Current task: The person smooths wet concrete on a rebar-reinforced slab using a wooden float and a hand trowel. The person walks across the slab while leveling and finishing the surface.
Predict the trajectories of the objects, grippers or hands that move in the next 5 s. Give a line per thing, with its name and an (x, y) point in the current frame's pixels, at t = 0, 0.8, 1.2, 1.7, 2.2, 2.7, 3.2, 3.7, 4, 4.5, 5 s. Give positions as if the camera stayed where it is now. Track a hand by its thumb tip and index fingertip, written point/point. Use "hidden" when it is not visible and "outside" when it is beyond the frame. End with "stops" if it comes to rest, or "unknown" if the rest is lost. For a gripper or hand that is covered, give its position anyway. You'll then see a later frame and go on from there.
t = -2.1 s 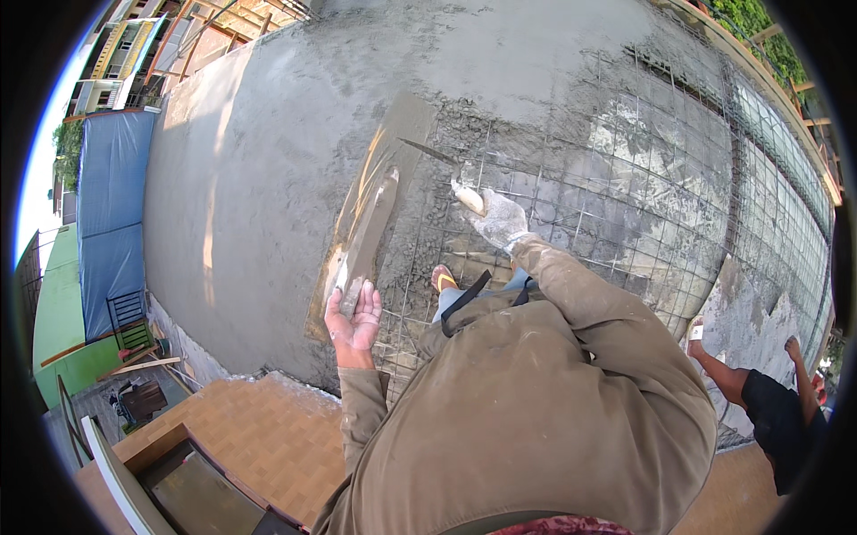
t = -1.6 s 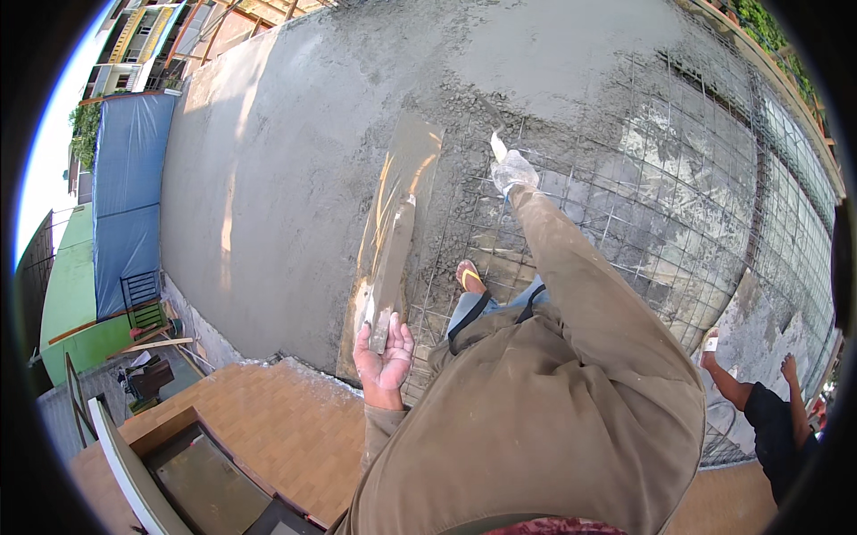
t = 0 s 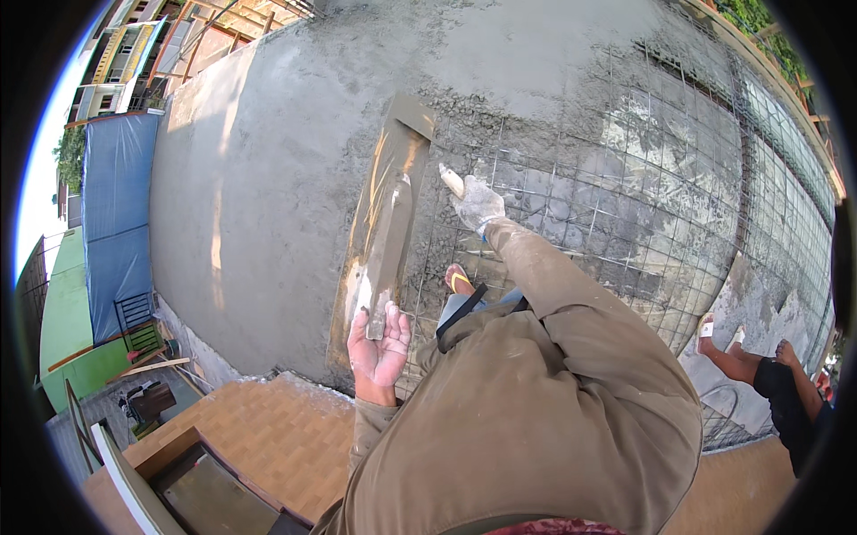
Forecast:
long wooden float: (386, 233) (363, 257) (358, 239) (366, 251) (386, 257) (353, 243) (349, 220) (357, 223) (348, 244) (320, 292) (386, 349)
pointed hand trowel: (437, 158) (431, 217) (422, 207) (490, 153) (433, 202) (453, 154) (437, 239) (412, 186) (437, 240) (430, 124) (486, 126)
left hand: (356, 309)/(377, 298) (360, 314)/(346, 302) (345, 292)/(333, 275) (340, 324)/(333, 295) (341, 293)/(345, 264) (338, 291)/(325, 279) (335, 242)/(327, 241) (343, 246)/(341, 247) (341, 272)/(336, 270) (324, 335)/(314, 332) (389, 382)/(398, 382)
right hand: (454, 198)/(467, 191) (474, 246)/(477, 234) (455, 243)/(466, 224) (505, 189)/(514, 179) (484, 228)/(486, 212) (466, 177)/(475, 185) (460, 242)/(463, 258) (436, 218)/(438, 192) (465, 277)/(458, 244) (445, 155)/(456, 139) (494, 155)/(508, 144)

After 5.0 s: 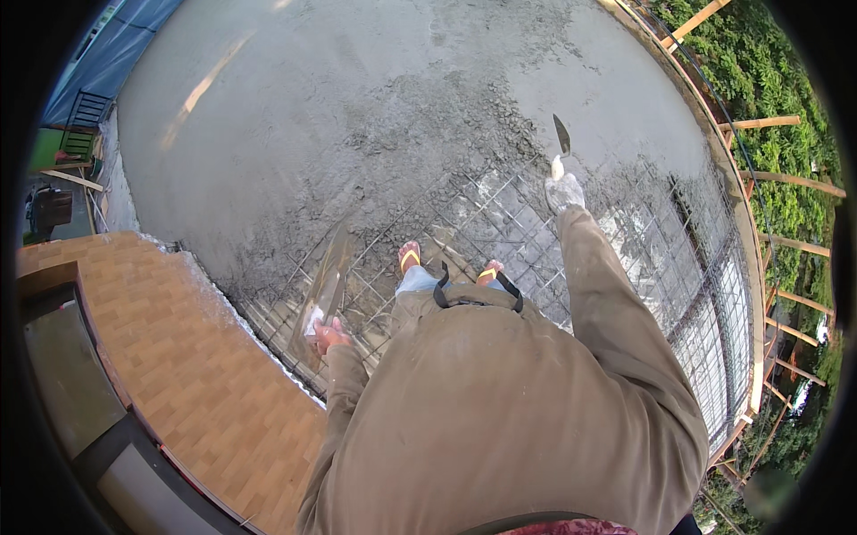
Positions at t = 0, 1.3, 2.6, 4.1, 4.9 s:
long wooden float: (325, 284) (386, 336) (414, 388) (391, 170) (391, 196)
pointed hand trowel: (560, 154) (579, 239) (562, 245) (463, 408) (503, 398)
left hand: (313, 319)/(317, 324) (388, 366)/(392, 361) (414, 407)/(418, 405) (365, 164)/(363, 167) (375, 183)/(375, 187)
right hand: (551, 179)/(562, 179) (579, 258)/(586, 259) (568, 266)/(577, 269) (443, 408)/(432, 417) (495, 393)/(484, 405)

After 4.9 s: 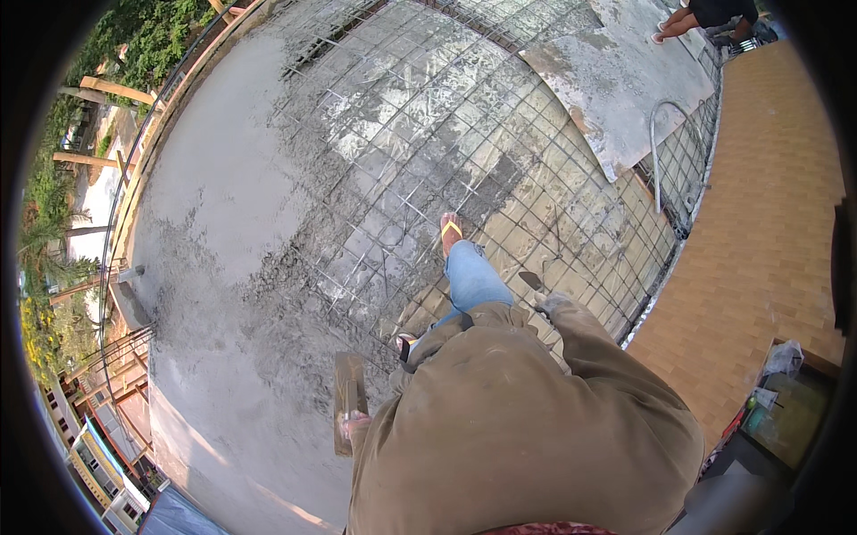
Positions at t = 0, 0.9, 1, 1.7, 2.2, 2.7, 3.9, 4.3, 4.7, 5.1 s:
long wooden float: (351, 399) (351, 311) (357, 308) (340, 289) (360, 301) (316, 254) (462, 250) (449, 242) (401, 217) (355, 193)
pointed hand trowel: (538, 288) (549, 240) (548, 245) (529, 164) (522, 182) (500, 94) (421, 31) (438, 43) (438, 23) (434, 18)
left hand: (342, 416)/(345, 412) (337, 343)/(345, 340) (341, 336)/(347, 333) (331, 317)/(338, 314) (342, 319)/(350, 317) (312, 276)/(317, 275) (474, 266)/(474, 262) (467, 259)/(465, 254) (429, 234)/(428, 234) (365, 204)/(370, 209)
right hand: (531, 302)/(546, 309) (548, 249)/(557, 258) (549, 263)/(555, 265) (529, 177)/(539, 184) (522, 182)/(539, 190) (506, 109)/(516, 115) (433, 34)/(444, 32) (451, 42)/(454, 40) (451, 26)/(460, 26) (447, 22)/(453, 21)

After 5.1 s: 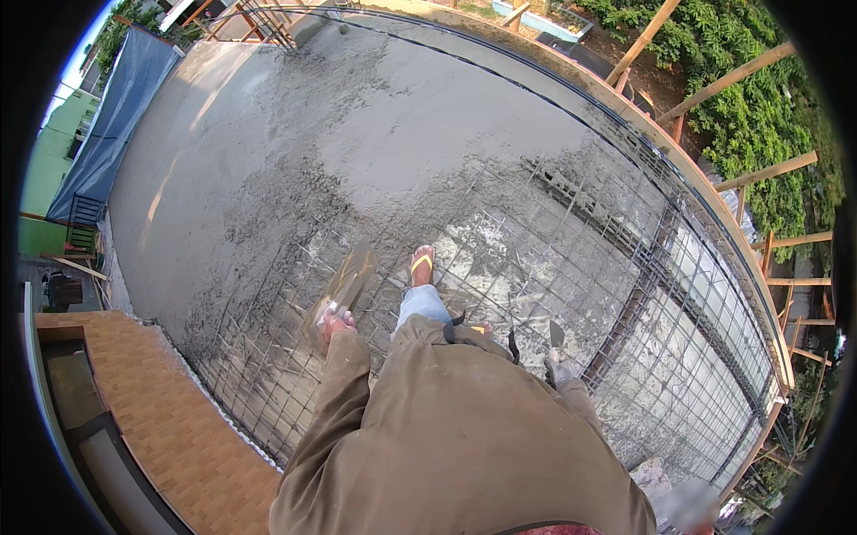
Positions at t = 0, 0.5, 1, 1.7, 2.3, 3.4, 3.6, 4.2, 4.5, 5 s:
long wooden float: (341, 294) (346, 288) (342, 327) (383, 225) (355, 227) (388, 161) (373, 166) (358, 156) (359, 165) (362, 168)
pointed hand trowel: (556, 345) (544, 347) (539, 345) (529, 331) (520, 320) (430, 146) (457, 158) (415, 127) (474, 127) (430, 153)
left hand: (327, 307)/(329, 308) (333, 306)/(338, 307) (328, 354)/(333, 350) (354, 253)/(362, 257) (333, 245)/(341, 252) (354, 185)/(361, 192) (346, 193)/(353, 200) (330, 184)/(334, 186) (327, 193)/(331, 197) (330, 189)/(335, 193)
right hand: (547, 360)/(551, 365) (536, 364)/(541, 371) (536, 364)/(547, 369) (520, 351)/(532, 358) (506, 337)/(516, 349) (452, 170)/(452, 152) (480, 176)/(482, 160) (441, 129)/(427, 146) (482, 152)/(495, 144) (454, 172)/(453, 155)

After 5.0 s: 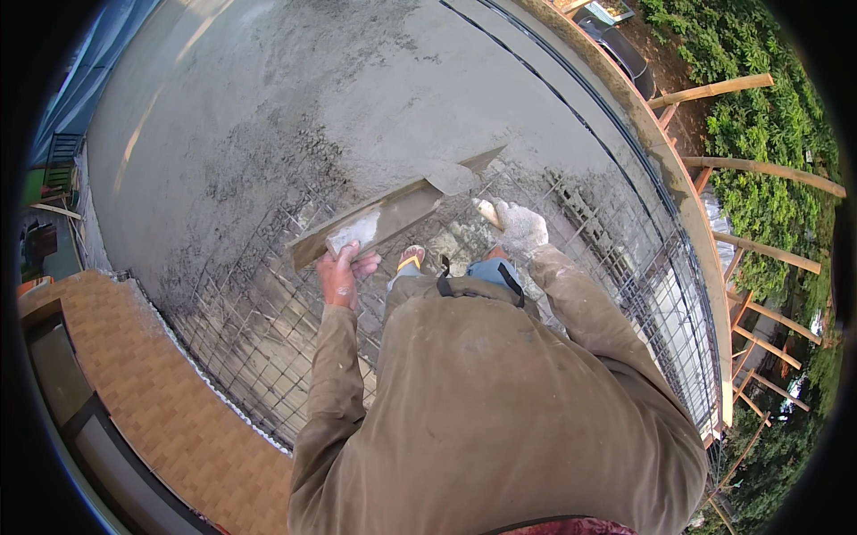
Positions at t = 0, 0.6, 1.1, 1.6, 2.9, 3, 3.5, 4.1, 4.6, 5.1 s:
long wooden float: (392, 214) (345, 259) (330, 318) (334, 255) (340, 305) (349, 296) (436, 275) (433, 295) (416, 290) (359, 325)
pointed hand trowel: (471, 197) (558, 199) (563, 315) (572, 254) (516, 178) (503, 162) (436, 114) (426, 113) (434, 115) (435, 201)
left hand: (352, 242)/(355, 238) (335, 279)/(337, 283) (323, 318)/(329, 322) (325, 274)/(331, 278) (334, 332)/(343, 336) (344, 331)/(351, 334) (425, 320)/(434, 324) (438, 328)/(445, 336) (420, 327)/(425, 328) (367, 369)/(378, 366)
right hand: (494, 230)/(497, 206) (556, 215)/(564, 221) (552, 335)/(554, 344) (566, 274)/(576, 282) (524, 193)/(536, 194) (511, 174)/(524, 176) (442, 124)/(448, 119) (430, 117)/(440, 117) (443, 132)/(452, 127) (447, 217)/(455, 208)

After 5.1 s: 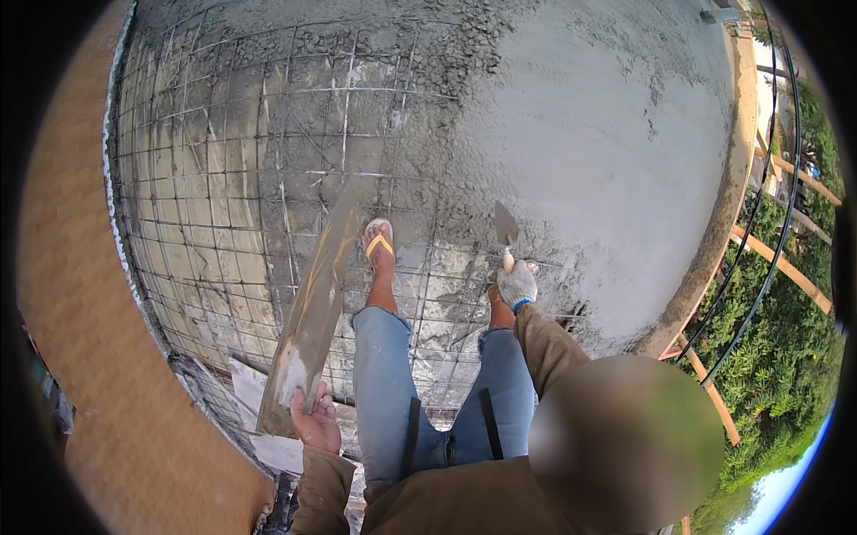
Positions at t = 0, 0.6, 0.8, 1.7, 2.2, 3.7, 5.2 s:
long wooden float: (313, 310) (256, 333) (252, 321) (267, 251) (273, 250) (276, 251) (269, 239)
pointed hand trowel: (508, 241) (510, 175) (499, 119) (476, 44) (453, 72) (484, 65) (455, 84)
left hand: (292, 389)/(303, 382) (243, 375)/(252, 372) (232, 367)/(242, 366) (225, 341)/(239, 342) (228, 329)/(238, 320) (225, 313)/(246, 316) (222, 295)/(243, 301)
right hand: (500, 271)/(514, 270) (494, 214)/(517, 213) (488, 151)/(511, 152) (488, 64)/(494, 57) (465, 90)/(470, 80) (468, 94)/(479, 90) (454, 105)/(464, 102)

